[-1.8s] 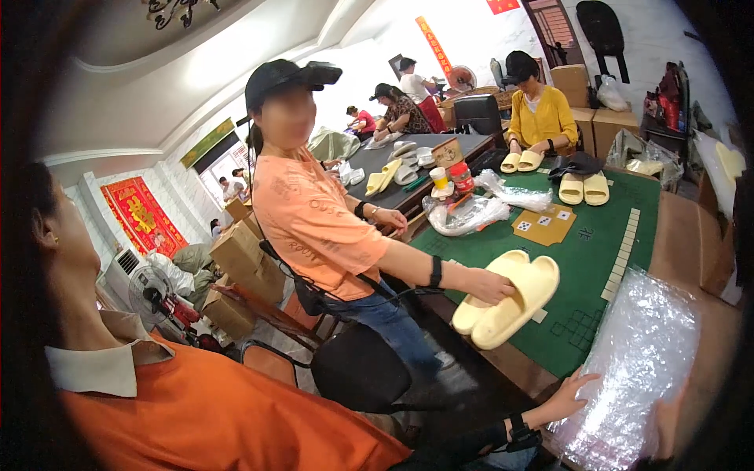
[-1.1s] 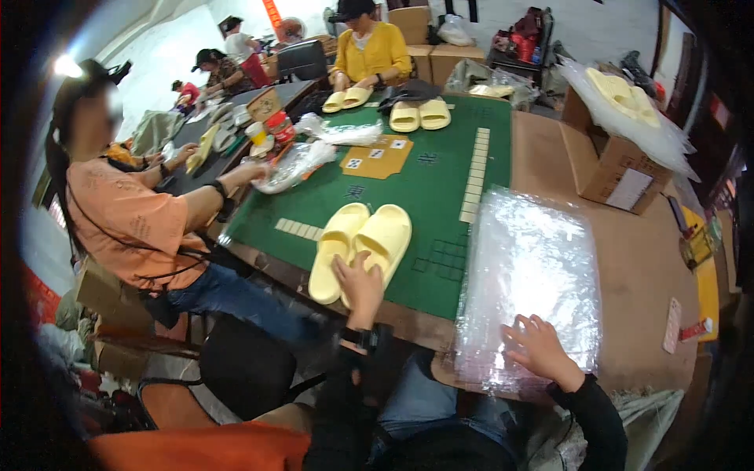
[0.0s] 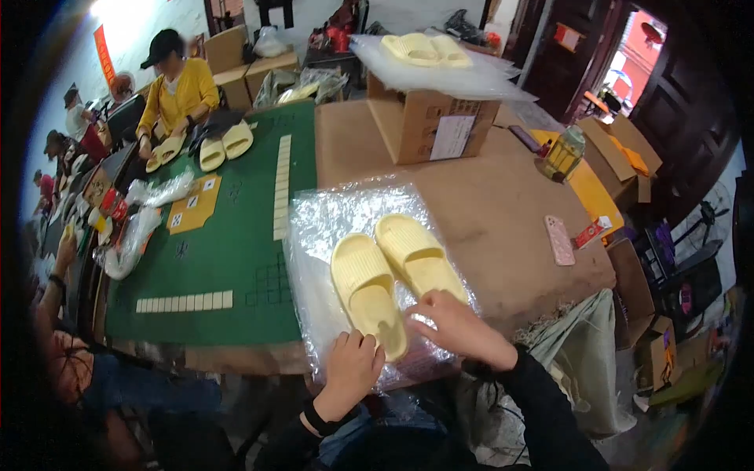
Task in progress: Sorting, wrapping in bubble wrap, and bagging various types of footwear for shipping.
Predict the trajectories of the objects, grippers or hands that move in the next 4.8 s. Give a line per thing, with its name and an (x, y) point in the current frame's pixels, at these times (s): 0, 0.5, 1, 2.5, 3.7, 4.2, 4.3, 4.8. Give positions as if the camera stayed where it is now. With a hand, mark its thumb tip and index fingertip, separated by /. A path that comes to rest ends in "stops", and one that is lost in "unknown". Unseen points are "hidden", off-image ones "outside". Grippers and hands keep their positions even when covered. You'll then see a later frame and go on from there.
pair of yellow slides: (395, 280) (390, 286) (413, 395) (418, 403) (417, 293) (395, 276) (391, 276) (378, 278)
left hand: (378, 356)/(375, 346) (375, 355)/(373, 341) (372, 353)/(366, 333) (368, 336)/(366, 314) (415, 354)/(424, 321) (440, 373)/(454, 345) (430, 371)/(438, 339) (404, 375)/(409, 345)
right hand: (413, 326)/(413, 316) (421, 285)/(414, 271) (479, 393)/(447, 378) (478, 405)/(447, 397) (434, 331)/(432, 296) (421, 333)/(417, 293) (416, 331)/(412, 291) (409, 338)/(403, 295)

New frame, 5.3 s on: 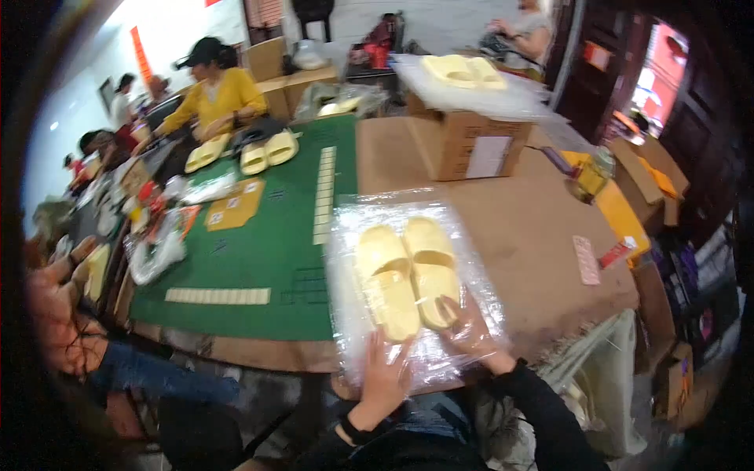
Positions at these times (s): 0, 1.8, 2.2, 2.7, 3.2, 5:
pair of yellow slides: (408, 277) (538, 213) (528, 229) stops
clear plastic bag: (410, 288) (540, 227) (531, 240) stops
left hand: (408, 365)/(412, 340) (399, 369)/(399, 345) (378, 343)/(367, 319) (374, 345)/(359, 319) (378, 344)/(366, 317) (384, 344)/(372, 318)
right hand: (437, 331)/(447, 298) (526, 259)/(529, 235) (475, 287)/(481, 269) (453, 449)/(424, 416) unknown

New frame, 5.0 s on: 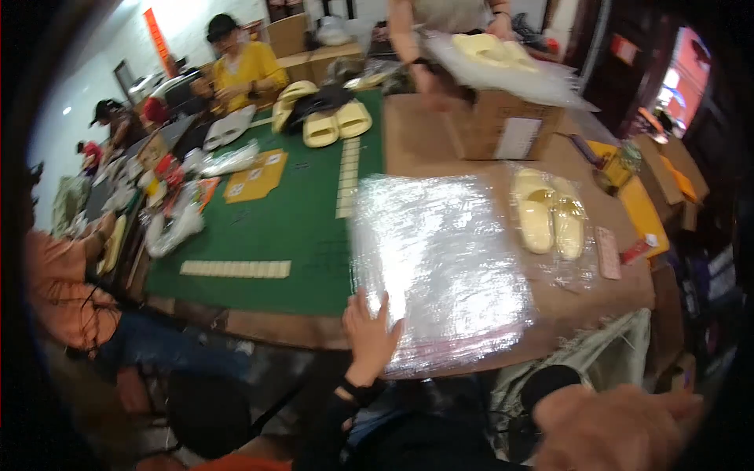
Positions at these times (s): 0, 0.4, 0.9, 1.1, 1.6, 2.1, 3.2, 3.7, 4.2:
pair of yellow slides: hidden hidden hidden hidden hidden (54, 272) (54, 272) (168, 282) (187, 281)
left hand: (395, 323)/(383, 296) (387, 324)/(375, 296) (378, 327)/(367, 298) (378, 329)/(367, 297) (384, 326)/(370, 299) (400, 318)/(387, 290) (250, 294)/(235, 284) (218, 307)/(200, 310) (232, 274)/(217, 273)

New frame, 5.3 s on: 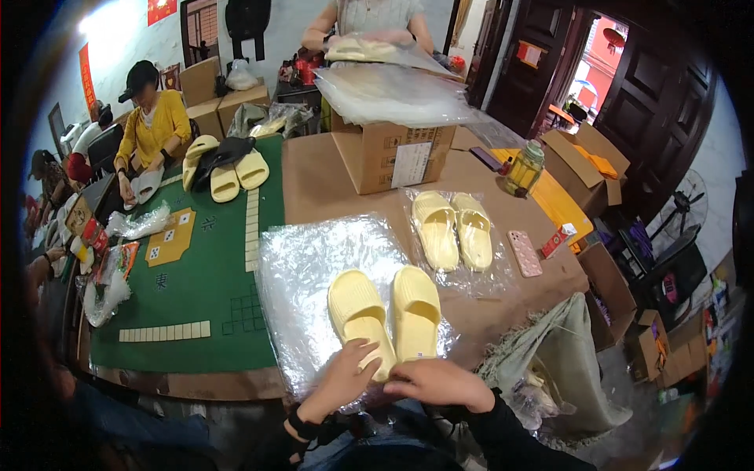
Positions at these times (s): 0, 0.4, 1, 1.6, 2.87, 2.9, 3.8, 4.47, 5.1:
pair of yellow slides: (386, 316) (383, 320) (420, 397) (401, 428) (365, 307) (363, 313) (437, 243) (437, 203) (437, 203)
pair of light grey slides: hidden hidden hidden (192, 329) (192, 329) (192, 329) (192, 329) (189, 320) (385, 309)
clear plastic bag: hidden hidden (348, 305) (350, 305) (371, 318) (368, 319) (442, 245) (444, 204) (444, 204)
left hand: (379, 363)/(375, 347) (356, 387)/(347, 366) (350, 380)/(346, 372) (350, 372)/(352, 367) (420, 420)/(438, 405) (416, 413)/(431, 396) (211, 328)/(187, 317) (181, 321)/(180, 327) (401, 371)/(381, 338)
right hand: (389, 392)/(392, 380) (364, 338)/(372, 312) (470, 406)/(444, 394) (444, 435)/(418, 433) (376, 328)/(371, 305) (375, 334)/(367, 305) (503, 236)/(502, 213) (415, 303)/(415, 277) (427, 312)/(421, 291)

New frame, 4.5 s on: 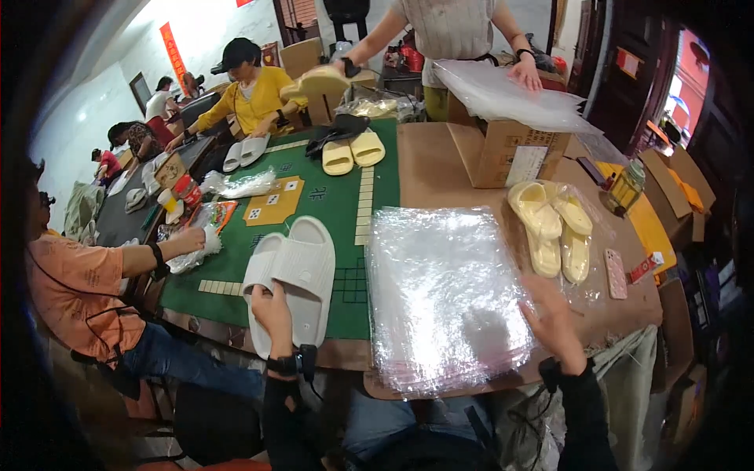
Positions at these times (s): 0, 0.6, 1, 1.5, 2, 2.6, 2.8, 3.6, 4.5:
pair of light grey slides: (290, 283) (493, 305) (476, 325) (473, 323) (476, 417) (505, 371) (515, 364) (473, 294) (484, 300)
clear plastic bag: hidden hidden hidden hidden (463, 293) (457, 297) (460, 303) (483, 313) (487, 308)
left hand: (281, 282)/(278, 288) (493, 367)/(483, 333) (449, 371)/(442, 365) (441, 390)/(438, 366) (435, 389)/(433, 372) (443, 353)/(444, 346) (463, 363)/(468, 357) (496, 428)/(507, 420) (472, 393)/(469, 363)
right hand: (523, 305)/(529, 280) (530, 315)/(528, 294) (517, 308)/(526, 294) (466, 341)/(476, 331) (507, 437)/(480, 428) (521, 397)/(513, 384) (514, 392)/(516, 376) (472, 316)/(479, 307) (511, 347)/(509, 319)

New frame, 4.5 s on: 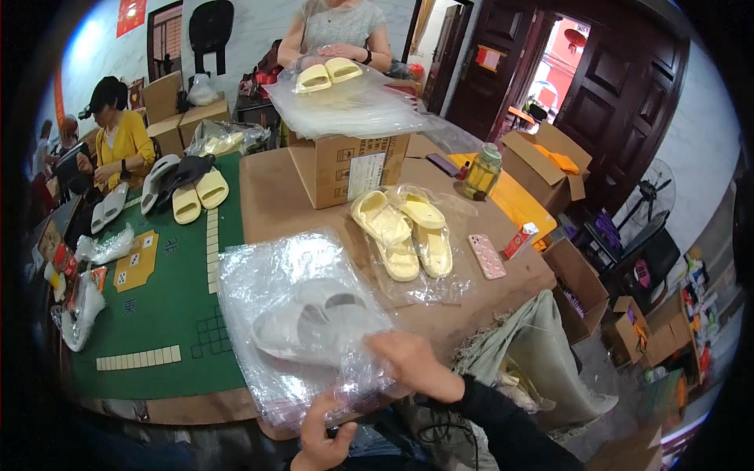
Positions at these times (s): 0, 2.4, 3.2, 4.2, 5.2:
pair of light grey slides: (320, 326) (385, 202) stops
clear plastic bag: (320, 336) (388, 204) stops
stack of clear plastic bags: (304, 324) (304, 324) (304, 324) (294, 332) (273, 330)
left hand: (357, 416)/(341, 388) (339, 399)/(327, 373) (294, 391)/(256, 362) (281, 389)/(250, 366) (254, 383)/(233, 358)
right hand: (380, 360)/(364, 335) (414, 274)/(415, 250) (372, 361)/(362, 334) unknown

